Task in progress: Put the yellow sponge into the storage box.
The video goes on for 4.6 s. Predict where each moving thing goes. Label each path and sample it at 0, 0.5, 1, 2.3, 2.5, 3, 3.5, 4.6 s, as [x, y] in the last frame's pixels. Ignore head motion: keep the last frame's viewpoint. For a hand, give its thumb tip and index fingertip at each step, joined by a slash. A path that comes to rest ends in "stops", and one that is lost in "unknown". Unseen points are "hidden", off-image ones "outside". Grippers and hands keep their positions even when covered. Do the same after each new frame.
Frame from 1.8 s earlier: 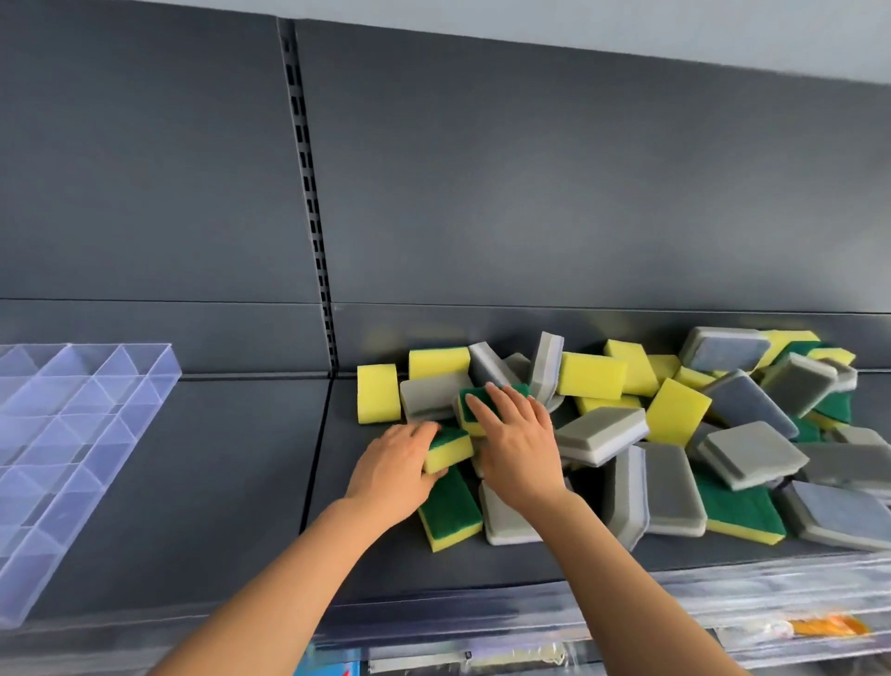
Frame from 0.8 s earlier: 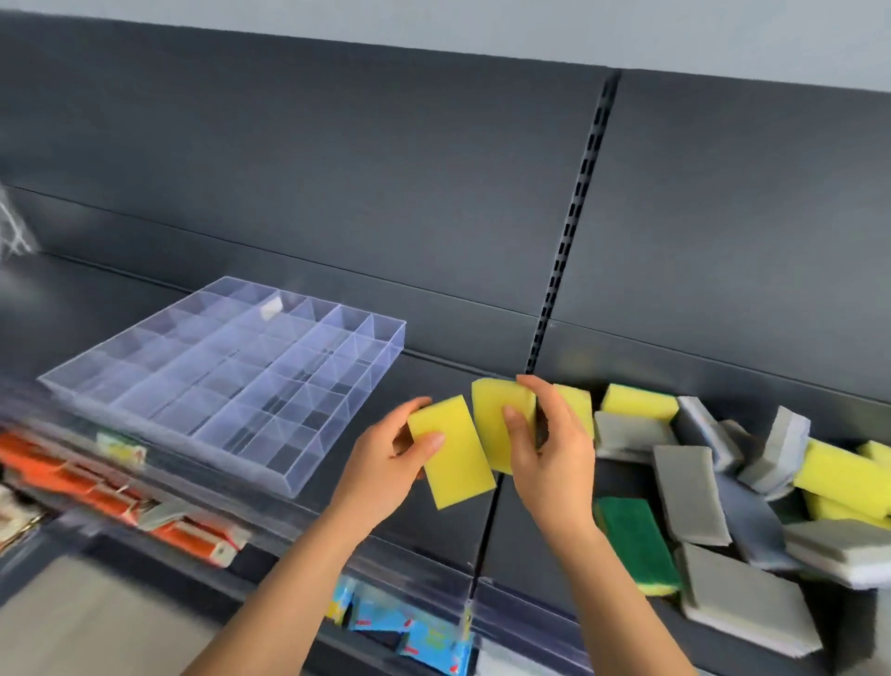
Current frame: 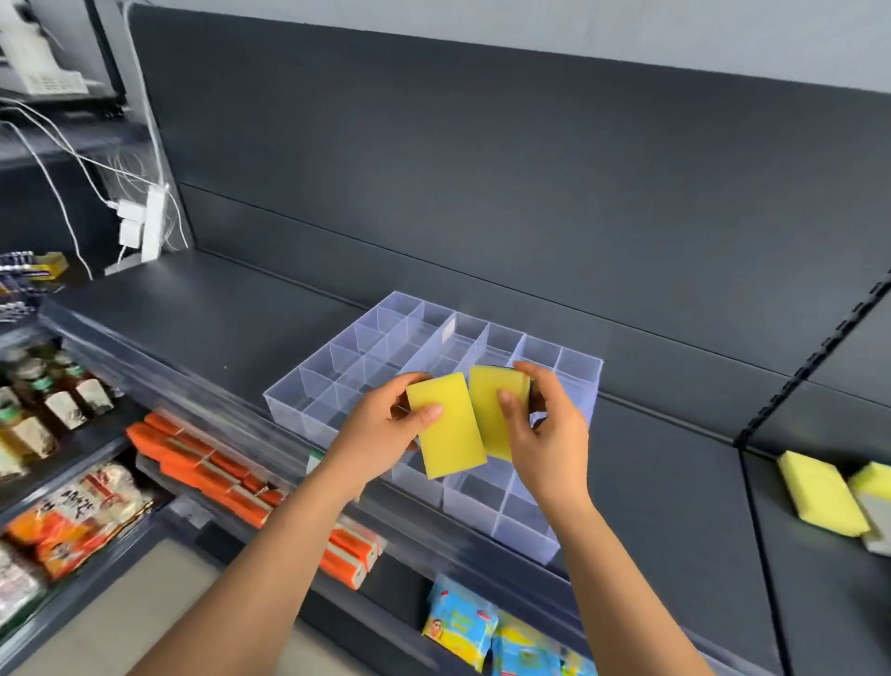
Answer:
yellow sponge with green pad: [447, 424] [405, 335] [397, 279] [406, 301] stops
yellow sponge with green pad: [497, 408] [445, 323] [429, 283] [430, 310] stops
yellow sponge with green pad: [821, 492] [821, 492] [821, 492] [821, 492] [821, 492] [821, 492] [821, 492] [794, 560]
left hand: [437, 406]/[436, 378] [399, 318]/[400, 297] [389, 268]/[396, 244] [392, 298]/[397, 284] [392, 310]/[398, 290] [481, 399]/[505, 381] [654, 526]/[685, 516] [844, 580]/[819, 534]
right hand: [505, 392]/[511, 370] [447, 314]/[454, 296] [439, 282]/[443, 269] [438, 313]/[445, 299] [444, 328]/[452, 312] [567, 444]/[584, 422] [814, 647]/[839, 625] outside

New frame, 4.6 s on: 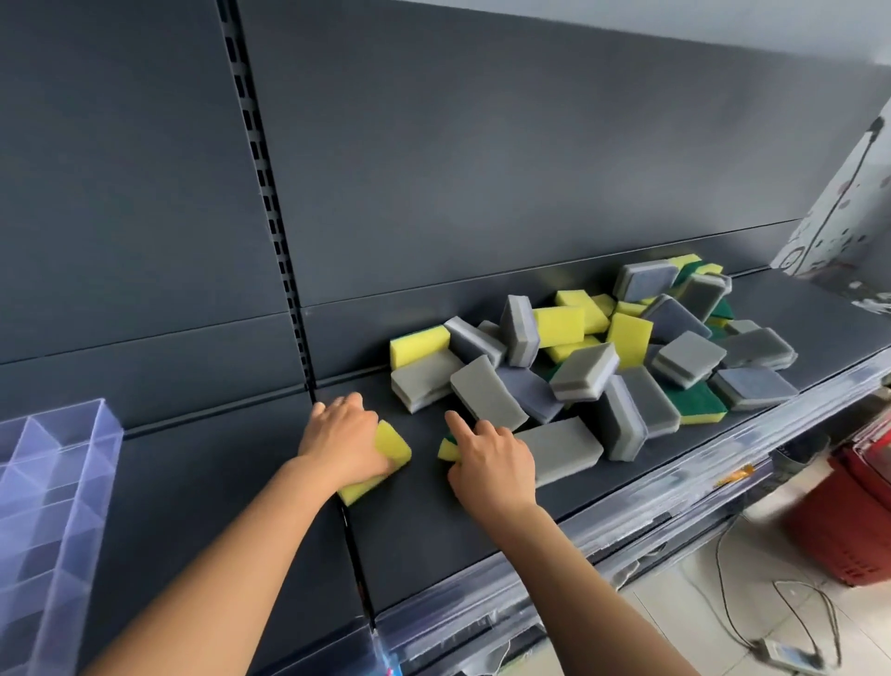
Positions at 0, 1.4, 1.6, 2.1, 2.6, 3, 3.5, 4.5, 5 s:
yellow sponge with green pad: [379, 459] outside outside outside outside outside outside outside outside
yellow sponge with green pad: [451, 450] outside outside outside outside outside outside outside outside
left hand: [394, 461]/[374, 432] outside outside outside outside outside outside outside outside
right hand: [469, 451]/[453, 403] outside outside outside outside outside outside outside outside

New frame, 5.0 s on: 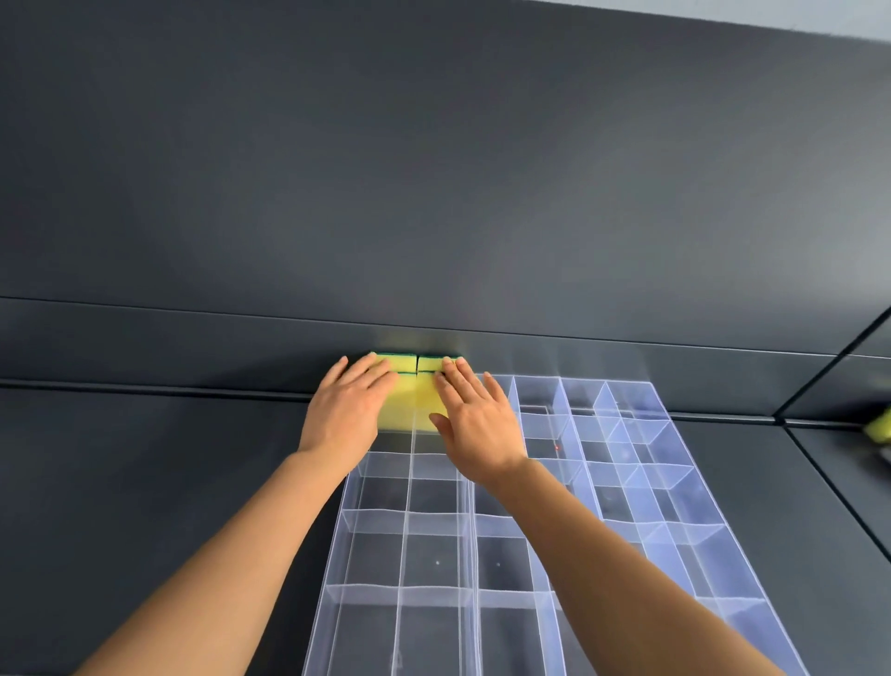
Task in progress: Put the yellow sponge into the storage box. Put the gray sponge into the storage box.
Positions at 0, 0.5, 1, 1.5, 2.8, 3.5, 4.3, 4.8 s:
gray sponge: outside outside outside outside outside outside [618, 490] [520, 402]
gray sponge: outside outside outside outside outside outside [748, 481] [613, 384]
left hand: [355, 411]/[389, 377] [407, 434]/[422, 384] [653, 540]/[684, 511] outside outside outside [673, 491]/[661, 451] [543, 398]/[534, 369]
right hand: [436, 414]/[440, 374] [493, 442]/[507, 384] [806, 594]/[811, 536] outside outside outside [740, 461]/[759, 429] [616, 381]/[634, 359]

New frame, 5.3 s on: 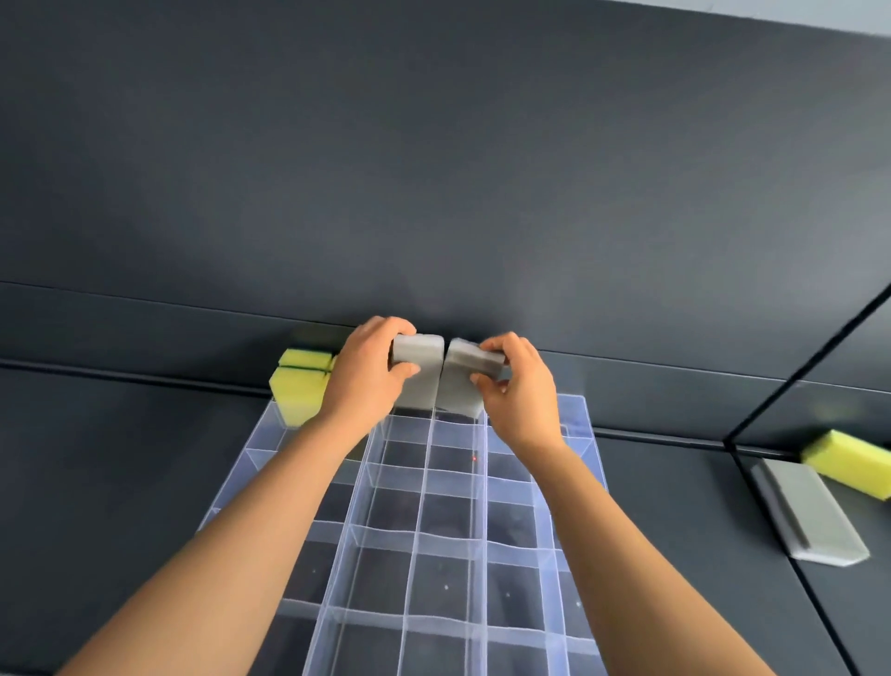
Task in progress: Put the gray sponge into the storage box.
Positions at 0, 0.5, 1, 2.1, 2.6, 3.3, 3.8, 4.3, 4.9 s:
gray sponge: [466, 378] [453, 391] [450, 379] stops
gray sponge: [810, 512] [810, 512] [810, 512] [810, 512] [846, 498] [890, 582] outside [846, 666] [613, 509]
gray sponge: outside outside outside outside outside outside outside outside [688, 492]
left hand: [413, 364]/[412, 336] [398, 399]/[398, 379] [406, 412]/[410, 374] [811, 627]/[842, 600] outside outside/[884, 528] outside [873, 639]/[865, 582] [615, 496]/[629, 460]
right hand: [479, 375]/[480, 352] [474, 402]/[469, 382] [498, 430]/[499, 393] outside outside outside outside outside [697, 493]/[710, 451]

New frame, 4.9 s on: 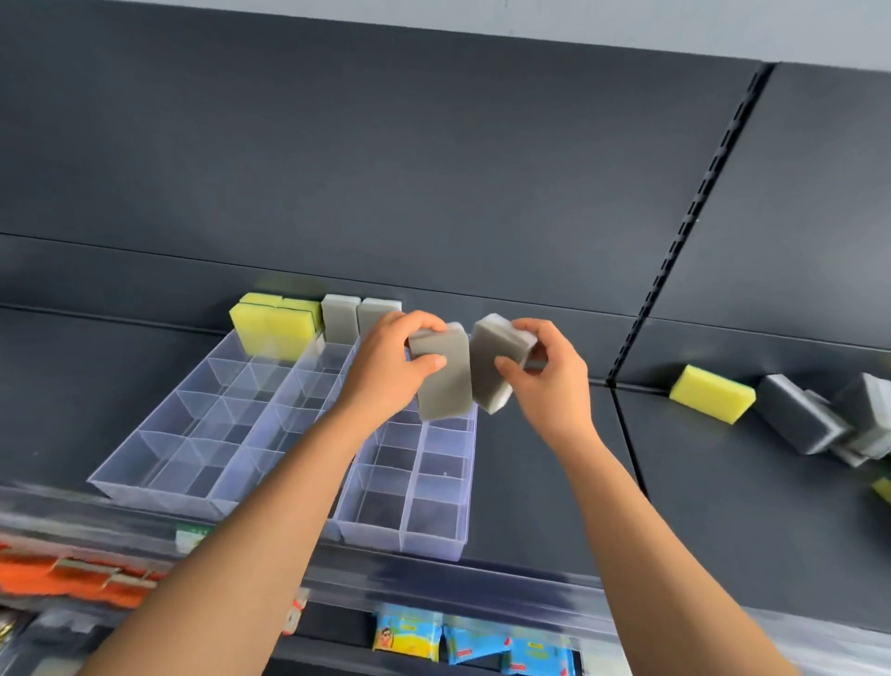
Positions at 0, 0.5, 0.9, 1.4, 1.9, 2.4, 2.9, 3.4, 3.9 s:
gray sponge: [443, 372] [424, 316] [424, 311] [425, 319] [427, 334] [422, 324] stops
gray sponge: [497, 361] [475, 312] [459, 327] [457, 337] [455, 336] [465, 332] stops
left hand: [440, 359]/[447, 331] [411, 312]/[421, 292] [412, 305]/[423, 289] [412, 310]/[425, 296] [395, 345]/[416, 334] [420, 354]/[436, 323] [524, 410]/[555, 384] [723, 509]/[766, 489] outside
right hand: [501, 360]/[510, 330] [496, 323]/[487, 292] [482, 331]/[469, 308] [485, 350]/[469, 326] [483, 348]/[468, 321] [483, 380]/[490, 339] [612, 431]/[628, 389] [880, 574]/outside outside

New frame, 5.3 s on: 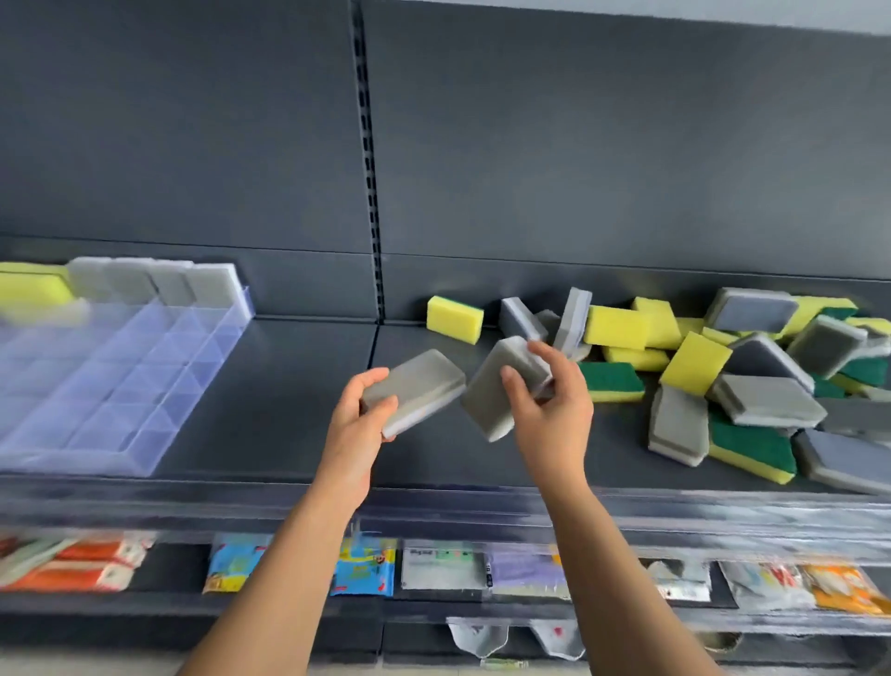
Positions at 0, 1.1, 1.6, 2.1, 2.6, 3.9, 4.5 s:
gray sponge: [415, 392] [21, 328] [7, 276] [17, 285] [21, 281] [41, 296] [41, 296]
gray sponge: [504, 386] [109, 318] [77, 269] [94, 298] [107, 308] [95, 304] [95, 304]
left hand: [393, 398]/[392, 373] outside outside outside/[11, 251] [8, 268]/[31, 247] [57, 324]/[61, 291] [179, 380]/[199, 349]
right hand: [507, 369]/[523, 343] [85, 303]/[110, 274] [73, 264]/[85, 240] [99, 293]/[95, 270] [116, 308]/[114, 286] [108, 326]/[117, 282] [245, 377]/[269, 342]

